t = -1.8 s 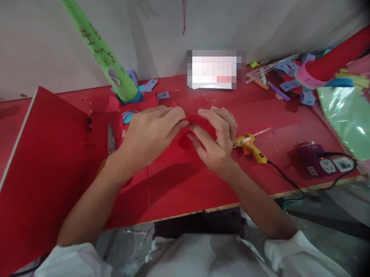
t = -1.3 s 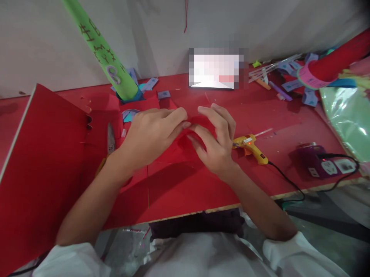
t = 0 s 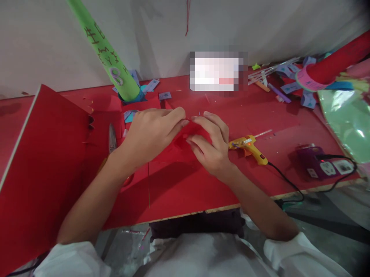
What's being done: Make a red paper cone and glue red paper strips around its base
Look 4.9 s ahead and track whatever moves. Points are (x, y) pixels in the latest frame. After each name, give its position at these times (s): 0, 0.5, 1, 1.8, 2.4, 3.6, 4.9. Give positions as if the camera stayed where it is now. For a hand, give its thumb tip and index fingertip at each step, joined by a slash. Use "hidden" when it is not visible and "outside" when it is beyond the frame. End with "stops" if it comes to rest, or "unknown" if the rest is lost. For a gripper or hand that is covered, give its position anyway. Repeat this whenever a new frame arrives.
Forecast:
yellow hot glue gun: (249, 145) (249, 145) (249, 145) (245, 145) (253, 134) (228, 132) (229, 135)
right hand: (190, 136)/(187, 140) (193, 136)/(187, 140) (191, 137)/(185, 142) (241, 156)/(252, 152) (238, 149)/(257, 139) (226, 147)/(234, 132) (230, 149)/(235, 138)

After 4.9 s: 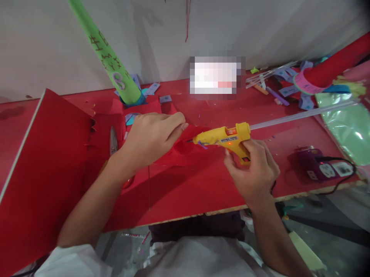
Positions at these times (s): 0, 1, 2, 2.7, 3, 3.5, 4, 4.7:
yellow hot glue gun: (229, 138) (243, 134) (235, 139) (236, 140) (239, 142) (241, 141) (245, 139) (246, 136)
right hand: (230, 152)/(235, 141) (227, 148)/(250, 137) (230, 150)/(243, 137) (234, 151)/(242, 142) (236, 153)/(245, 145) (238, 152)/(246, 143) (240, 150)/(250, 144) (225, 152)/(249, 143)

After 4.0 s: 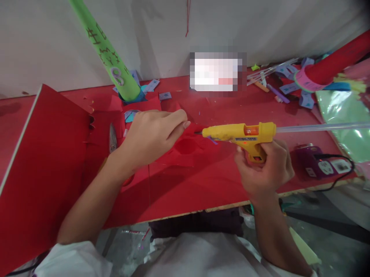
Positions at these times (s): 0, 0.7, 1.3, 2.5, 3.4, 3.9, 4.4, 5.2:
yellow hot glue gun: (246, 135) (247, 133) (253, 144) (252, 148) stops
right hand: (240, 147)/(251, 141) (225, 149)/(249, 140) (245, 152)/(258, 144) (189, 161)/(187, 142) (194, 160)/(194, 142) (193, 161)/(188, 143) (195, 160)/(193, 143) (194, 161)/(190, 156)

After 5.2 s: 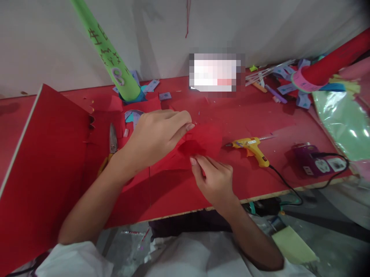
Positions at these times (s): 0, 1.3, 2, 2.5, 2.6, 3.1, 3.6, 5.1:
red paper cone with round brim: (190, 146) (193, 145) (185, 142) (187, 142) (185, 141) (183, 141) (183, 140) (192, 130)
left hand: (189, 123)/(183, 131) (184, 124)/(180, 130) (182, 122)/(175, 126) (181, 121)/(176, 125) (180, 121)/(176, 125) (180, 121)/(174, 126) (178, 119)/(174, 126) (179, 109)/(179, 120)
right hand: (195, 160)/(191, 155) (218, 122)/(211, 124) (220, 121)/(212, 118) (215, 121)/(209, 124) (217, 121)/(210, 124) (251, 110)/(249, 115) (305, 119)/(306, 116) (225, 100)/(225, 110)

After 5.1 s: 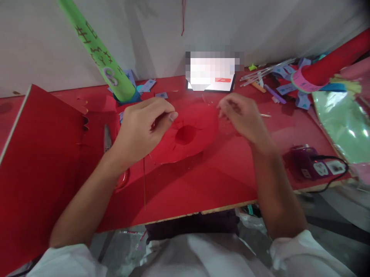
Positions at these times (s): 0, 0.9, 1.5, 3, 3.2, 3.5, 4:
red paper cone with round brim: (186, 134) (184, 141) (188, 120) (188, 131) (188, 132) (188, 134) (190, 135)
left hand: (172, 113)/(172, 123) (184, 121)/(174, 91) (196, 127)/(190, 99) (186, 152)/(178, 129) (185, 151)/(179, 128) (185, 152)/(179, 128) (187, 149)/(184, 128)
right hand: (222, 102)/(221, 112) (194, 128)/(190, 102) (191, 135)/(187, 114) (186, 146)/(180, 126) (189, 149)/(186, 123) (189, 148)/(188, 124) (190, 148)/(189, 125)

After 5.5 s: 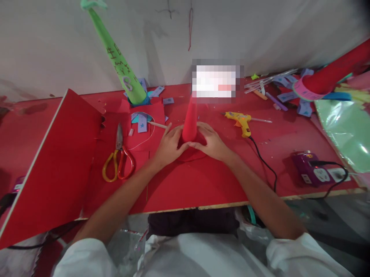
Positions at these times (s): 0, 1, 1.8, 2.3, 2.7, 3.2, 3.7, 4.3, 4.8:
red paper cone with round brim: (190, 129) (203, 132) (201, 131) (201, 130) (203, 129) (199, 131) (207, 123) (185, 128) (187, 130)
left hand: (193, 142)/(189, 128) (181, 145)/(185, 132) (182, 145)/(182, 143) (177, 142)/(174, 125) (189, 146)/(181, 127) (186, 142)/(176, 120) (165, 128)/(162, 119) (189, 141)/(185, 129) (190, 141)/(189, 130)
right hand: (188, 144)/(186, 127) (212, 118)/(204, 116) (208, 120)/(200, 118) (212, 121)/(198, 124) (212, 123)/(204, 118) (208, 127)/(204, 121) (213, 122)/(216, 103) (188, 142)/(183, 127) (188, 144)/(183, 130)

